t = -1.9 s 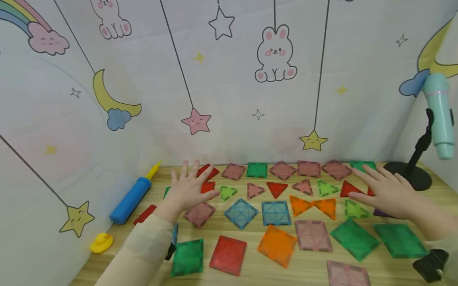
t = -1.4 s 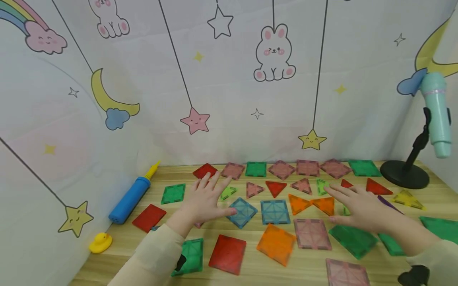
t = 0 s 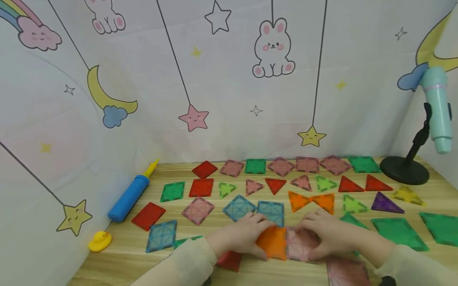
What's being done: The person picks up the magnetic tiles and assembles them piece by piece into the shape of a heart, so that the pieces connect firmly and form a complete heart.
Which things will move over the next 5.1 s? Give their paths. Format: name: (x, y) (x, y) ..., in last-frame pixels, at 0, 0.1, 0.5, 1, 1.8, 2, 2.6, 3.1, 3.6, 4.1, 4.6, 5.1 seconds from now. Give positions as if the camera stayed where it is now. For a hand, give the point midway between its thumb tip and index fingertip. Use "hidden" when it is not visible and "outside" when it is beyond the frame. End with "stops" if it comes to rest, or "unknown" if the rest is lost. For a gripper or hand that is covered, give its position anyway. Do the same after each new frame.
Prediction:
orange square tile: (273, 242) (273, 243) (271, 249) (270, 262) (266, 279) stops
pink square tile: (302, 243) (303, 244) (304, 251) (305, 266) (304, 281) stops
blue square tile: (270, 213) (270, 213) (270, 218) (272, 227) (274, 248) (273, 248) (270, 249) stops
pink square tile: (348, 272) (348, 272) (348, 272) (346, 272) (317, 253) (305, 253) (302, 251) stops
green square tile: (352, 223) (352, 223) (352, 223) (352, 223) (352, 223) (352, 223) (352, 223) (342, 225) (336, 236) (333, 236) (329, 231) (303, 223)
left hand: (269, 239) (269, 239) (266, 243) (265, 253) (266, 274) (269, 272) (262, 265) stops
right hand: (293, 241) (292, 243) (294, 247) (332, 270) (302, 246) (290, 248) (286, 245) (318, 233) (322, 237) (319, 237) (317, 235) (291, 216)

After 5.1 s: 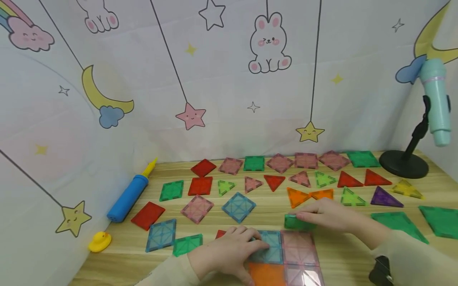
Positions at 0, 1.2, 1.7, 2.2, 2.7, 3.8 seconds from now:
blue square tile: (238, 207) (242, 206) (245, 209) (257, 215) (264, 221) (259, 215)
red square tile: (221, 234) (221, 234) (221, 234) (221, 234) (221, 234) (231, 248)
left hand: (258, 262) (239, 213) (240, 218) (247, 211) (250, 213) (238, 241)

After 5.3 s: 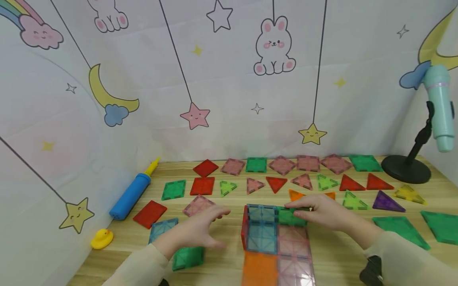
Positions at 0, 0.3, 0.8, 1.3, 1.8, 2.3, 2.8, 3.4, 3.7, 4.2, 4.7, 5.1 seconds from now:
green square tile: (188, 257) (192, 250) (209, 253) (215, 253) (236, 262) stops
pink square tile: (198, 206) (198, 206) (198, 206) (198, 206) (198, 206) (198, 206) (203, 215) (208, 218) (211, 216) (249, 208) (278, 209) (310, 209)
left hand: (225, 225) (204, 242) (216, 247) (220, 248) (232, 252) (224, 239) (208, 221) (207, 216) (207, 209) (243, 200) (273, 206) (255, 201)
right hand: (284, 209) (285, 209) (285, 209) (285, 209) (285, 209) (285, 209) (286, 209) (287, 209) (289, 202) (271, 200) (273, 201) (300, 202)

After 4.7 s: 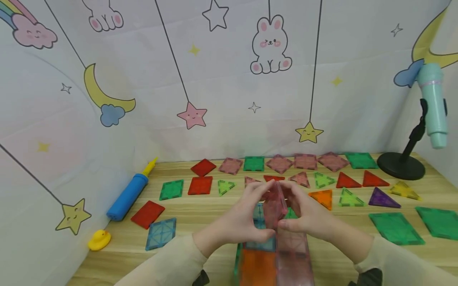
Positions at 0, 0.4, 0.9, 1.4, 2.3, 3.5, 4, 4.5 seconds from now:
pink square tile: (275, 207) (307, 207) (311, 229) (304, 225) (299, 221) hidden (294, 218) (294, 218)
blue square tile: (161, 234) (161, 234) (161, 234) (161, 234) (170, 229) (258, 205) (301, 236) (309, 256)
left hand: (270, 204) (252, 199) (245, 206) (205, 215) (179, 226) (262, 194) (215, 191) (158, 204)
right hand: (270, 199) (297, 200) (304, 220) (296, 218) (292, 214) (262, 197) (296, 220) (305, 245)

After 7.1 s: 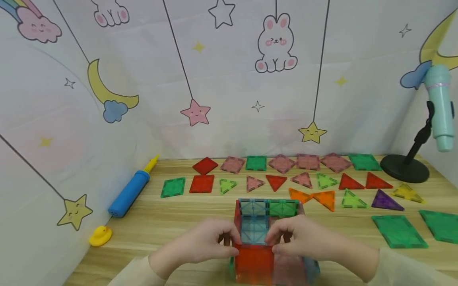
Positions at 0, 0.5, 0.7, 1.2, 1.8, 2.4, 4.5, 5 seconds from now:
red square tile: (254, 261) (253, 275) stops
green square tile: (399, 231) (399, 231) (399, 231) (399, 231) (361, 239) (307, 226) (295, 278) (295, 278)
green square tile: (442, 226) (442, 226) (442, 226) (442, 226) (442, 226) (442, 226) hidden (376, 231)
left hand: (235, 247) (231, 266) (231, 266) (237, 260) (241, 245) (266, 211) (242, 234) (237, 228)
right hand: (264, 243) (266, 254) (291, 222) (375, 226) (347, 225) (303, 207) unknown

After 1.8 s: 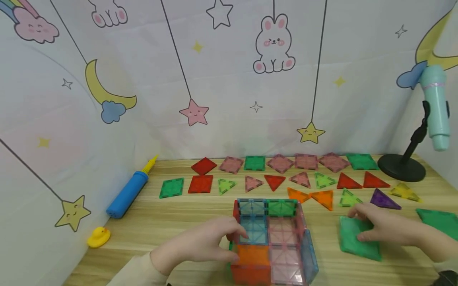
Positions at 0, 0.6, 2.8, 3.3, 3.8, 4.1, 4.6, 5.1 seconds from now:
green square tile: (359, 238) (306, 225) (294, 278) stops
green square tile: (441, 222) (441, 222) hidden (374, 230) (351, 227) (351, 227) (313, 202) (287, 213)
red square tile: (200, 184) (200, 184) (200, 184) (200, 184) (200, 184) (202, 183) (204, 201) (205, 206)
left hand: (240, 244) (265, 211) (241, 234) (237, 228) (218, 206) (203, 191) (204, 204) (203, 204)
right hand: (345, 224) (301, 206) unknown

